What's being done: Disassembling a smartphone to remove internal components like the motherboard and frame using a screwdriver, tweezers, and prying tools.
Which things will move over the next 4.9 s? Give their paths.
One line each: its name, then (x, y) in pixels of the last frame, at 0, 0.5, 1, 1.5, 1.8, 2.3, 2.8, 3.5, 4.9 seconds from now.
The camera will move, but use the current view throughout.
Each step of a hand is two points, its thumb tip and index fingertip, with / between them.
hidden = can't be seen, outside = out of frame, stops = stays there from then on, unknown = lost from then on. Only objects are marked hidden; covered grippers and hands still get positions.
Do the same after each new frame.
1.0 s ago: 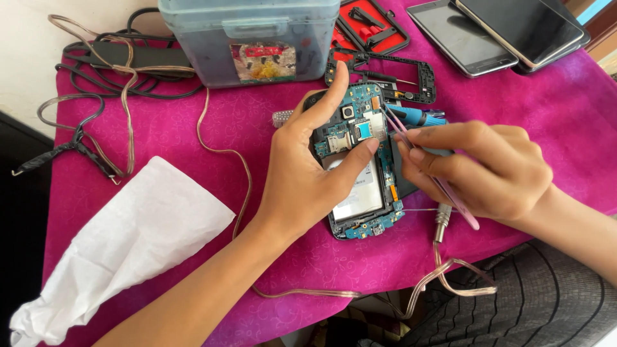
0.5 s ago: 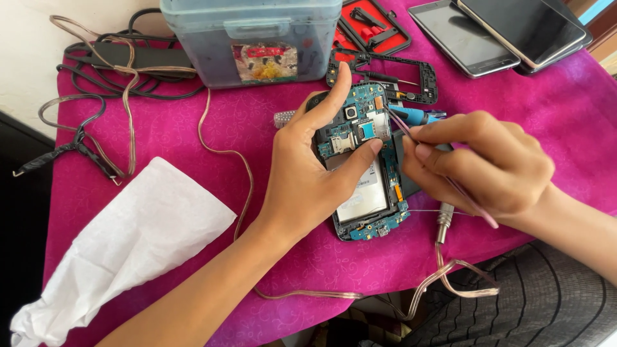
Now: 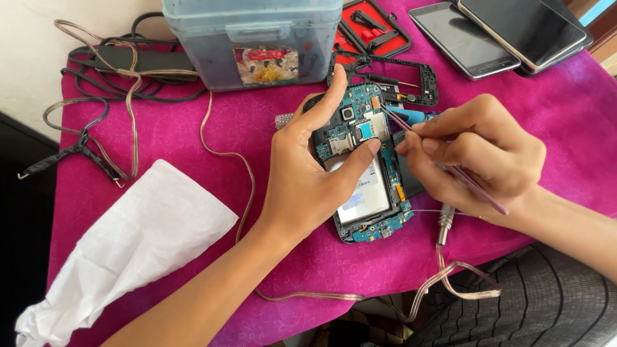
pink tweezers: (445, 162) (418, 163) (440, 161) (409, 151) (419, 163) (433, 166) (423, 170) (423, 166) (495, 221)
left hand: (373, 144)/(345, 64) (370, 143)/(342, 65) (371, 144)/(343, 65) (369, 145)/(346, 67) (372, 145)/(349, 67) (370, 143)/(339, 65) (373, 145)/(343, 65) (375, 147)/(346, 67) (377, 143)/(331, 64)
right hand: (407, 140)/(440, 166) (407, 158)/(414, 151) (404, 138)/(433, 160) (405, 169)/(418, 170) (408, 161)/(418, 159) (402, 145)/(428, 161) (400, 147)/(429, 166) (404, 146)/(443, 177) (448, 201)/(471, 207)

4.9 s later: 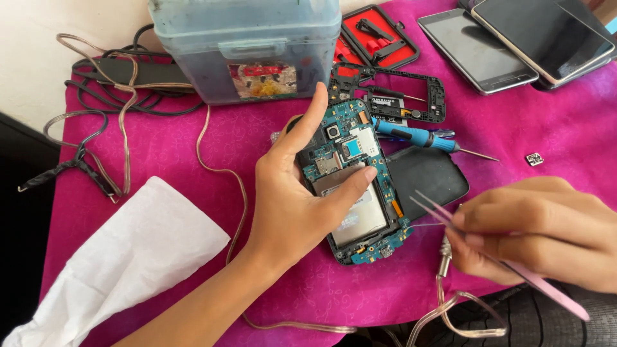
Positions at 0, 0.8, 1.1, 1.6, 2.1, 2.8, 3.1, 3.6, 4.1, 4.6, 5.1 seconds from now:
pink tweezers: (499, 257) (437, 236) (448, 242) (451, 231) (445, 223) (466, 226) (471, 221) (455, 232) (452, 235) (456, 232) (467, 242)
opened smartphone body: (349, 183) (353, 187) (356, 188) (356, 191) (356, 192) (365, 198) stops
blue phone motherboard: (344, 143) (346, 145) (351, 148) (356, 149) (358, 150) (368, 149) (370, 145) (366, 154) (369, 155) (370, 156) (373, 158)
left hand: (371, 171)/(324, 85) (372, 174)/(312, 75) (363, 171)/(314, 77) (366, 173)/(330, 91) (365, 172)/(331, 90) (379, 178)/(337, 90) (373, 177)/(339, 95) (368, 178)/(349, 100) (372, 181)/(357, 102) stops
right hand: (449, 231)/(474, 240) (447, 259)/(439, 243) (428, 242)/(450, 244) (423, 229)/(423, 213) (424, 227)/(409, 206) (432, 222)/(422, 199) (435, 210)/(427, 188) (429, 233)/(415, 212) (427, 236)/(414, 219) (430, 240)/(416, 221) (439, 245)/(425, 225)

